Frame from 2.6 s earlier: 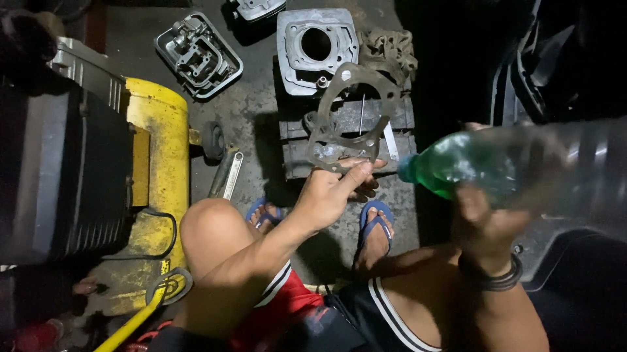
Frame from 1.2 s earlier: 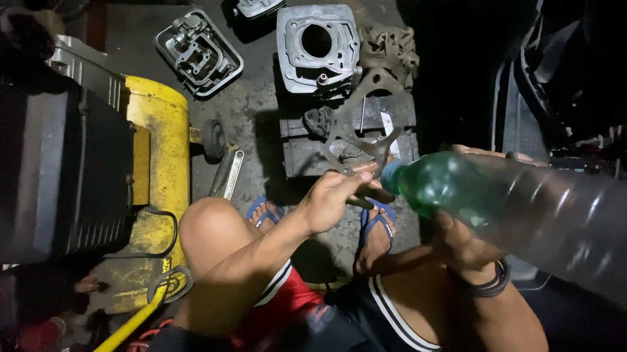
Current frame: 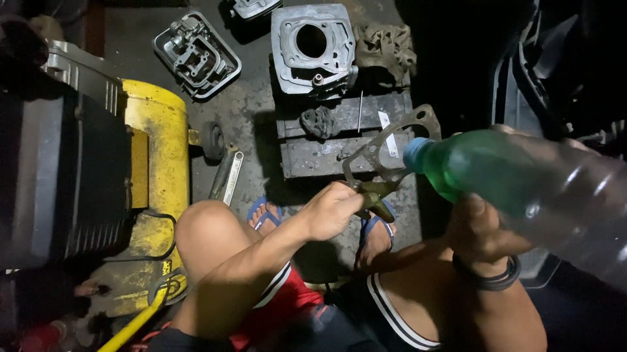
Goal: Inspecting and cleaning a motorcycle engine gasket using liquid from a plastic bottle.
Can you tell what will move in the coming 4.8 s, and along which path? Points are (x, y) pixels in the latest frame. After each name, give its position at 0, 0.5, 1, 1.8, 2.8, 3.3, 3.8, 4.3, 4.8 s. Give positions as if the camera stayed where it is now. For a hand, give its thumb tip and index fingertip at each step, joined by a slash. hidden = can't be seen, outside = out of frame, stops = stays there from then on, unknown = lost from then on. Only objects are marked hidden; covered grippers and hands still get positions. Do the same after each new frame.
dark metal engine gasket: (390, 150) (392, 152) (391, 151) (382, 142) (364, 128) (360, 123) (369, 131) (375, 142) (377, 145)
plastic bottle with blue cap: (524, 191) (547, 166) (567, 150) (579, 151) (575, 160) (548, 178) (528, 191) (528, 182) (549, 156)
left hand: (362, 198)/(345, 221) (372, 198)/(365, 217) (372, 198)/(384, 217) (361, 191)/(383, 186) (352, 181)/(375, 174) (349, 178)/(370, 190) (354, 187)/(374, 177) (357, 196)/(383, 185) (358, 196)/(373, 208)
right hand: (523, 155)/(496, 131) (540, 160)/(536, 181) (572, 145)/(571, 173) (588, 142)/(587, 168) (581, 153)/(585, 137) (526, 177)/(520, 186) (479, 192)/(498, 156) (484, 160)/(501, 169) (519, 140)/(539, 174)

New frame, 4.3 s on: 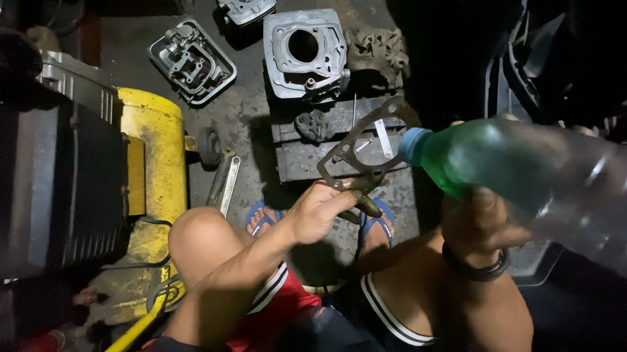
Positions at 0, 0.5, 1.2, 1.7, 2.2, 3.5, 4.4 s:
dark metal engine gasket: (369, 145) (371, 148) (364, 144) (358, 140) (351, 133) (367, 148) (362, 145)
plastic bottle with blue cap: (519, 181) (541, 154) (552, 148) (548, 154) (533, 172) (518, 174) (546, 154)
left hand: (353, 198)/(379, 187) (354, 198)/(369, 209) (350, 193)/(369, 190) (345, 190)/(367, 195) (341, 186)/(361, 197) (352, 198)/(341, 223) (348, 194)/(369, 184)
right hand: (476, 160)/(492, 169) (511, 139)/(531, 173) (521, 132)/(547, 167) (519, 136)/(545, 169) (520, 176)/(550, 160) (474, 133)/(494, 172) (528, 123)/(546, 168)

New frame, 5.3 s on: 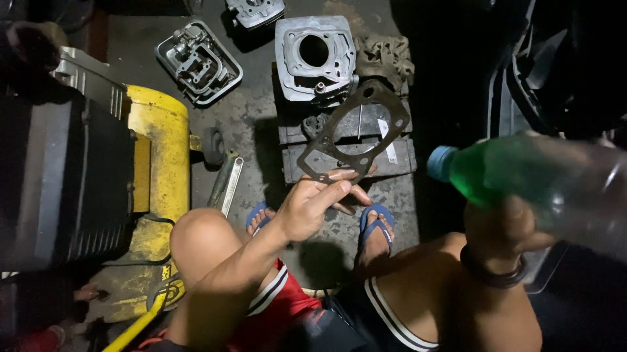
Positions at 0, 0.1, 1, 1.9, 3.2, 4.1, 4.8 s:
dark metal engine gasket: (355, 133) (354, 132) (344, 129) (346, 122) (295, 110) stops
plastic bottle with blue cap: (537, 184) (533, 185) (450, 140) (408, 177) stops
small gray abrasive piece: hidden hidden hidden hidden (354, 139) (331, 138) (316, 144)
left hand: (343, 186)/(362, 178) (342, 186)/(360, 179) (338, 176)/(346, 177) (343, 175)/(350, 189) (293, 134)/(299, 134) (301, 136)/(294, 128) (300, 137)/(295, 131)
right hand: (521, 171)/(527, 170) (502, 176)/(539, 141) (452, 147)/(476, 149) (430, 119)/(434, 115) (359, 147)/(368, 138) (336, 138)/(338, 134) (326, 144)/(326, 139)

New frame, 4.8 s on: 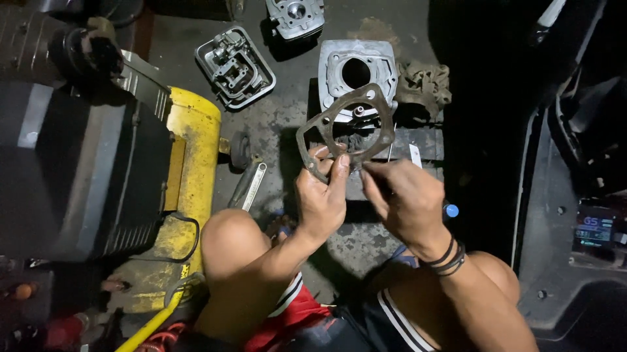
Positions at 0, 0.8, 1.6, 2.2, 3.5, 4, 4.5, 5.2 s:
small gray abrasive piece: (361, 165) (363, 161) (382, 146) (367, 159) (377, 147) (383, 143) (384, 145) (387, 150)
left hand: (345, 158)/(340, 150) (353, 160)/(346, 159) (360, 158)/(359, 152) (355, 157)/(354, 152) (350, 154)/(350, 152) (351, 153)/(352, 154) (353, 155)/(354, 159) (355, 154)/(357, 156)
right hand: (370, 167)/(371, 162) (372, 161)/(373, 156) (390, 149)/(394, 148) (374, 156)/(375, 160) (374, 153)/(379, 154) (377, 150)/(382, 157) (381, 155)/(384, 164) (379, 155)/(384, 159)

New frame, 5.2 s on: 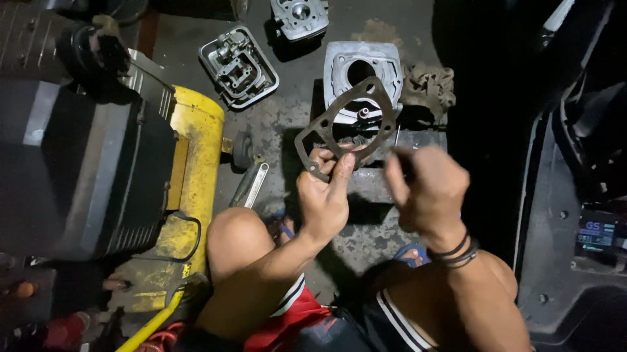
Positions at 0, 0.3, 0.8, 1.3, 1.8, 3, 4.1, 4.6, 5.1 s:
dark metal engine gasket: (346, 126) (347, 130) (348, 126) (350, 123) (358, 128) stops
small gray abrasive piece: (391, 152) (391, 147) (383, 149) (371, 159) (354, 174) (351, 179) (371, 164) (362, 168) (372, 164)
right hand: (382, 157)/(387, 161) (389, 154)/(390, 154) (383, 155)/(383, 155) (374, 166)/(377, 163) (360, 176)/(365, 170) (363, 177)/(373, 183) (382, 161)/(381, 158) (376, 168)/(377, 168) (375, 164)/(378, 164)

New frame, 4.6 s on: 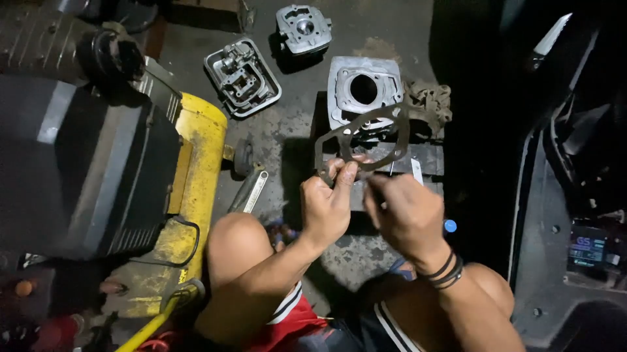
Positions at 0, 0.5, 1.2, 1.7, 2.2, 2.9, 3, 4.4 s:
small gray abrasive piece: (364, 176) (375, 172) (370, 173) (372, 174) (388, 168) (375, 173) (392, 161) (385, 162)
left hand: (360, 158)/(367, 173) (358, 160)/(365, 172) (361, 166)/(357, 160) stops
right hand: (378, 176)/(379, 176) (378, 172)/(381, 172) (382, 171)/(384, 173) (381, 171)/(381, 169) (385, 171)/(387, 170) (381, 174)/(380, 171) (392, 166)/(391, 165) (386, 164)/(386, 170)

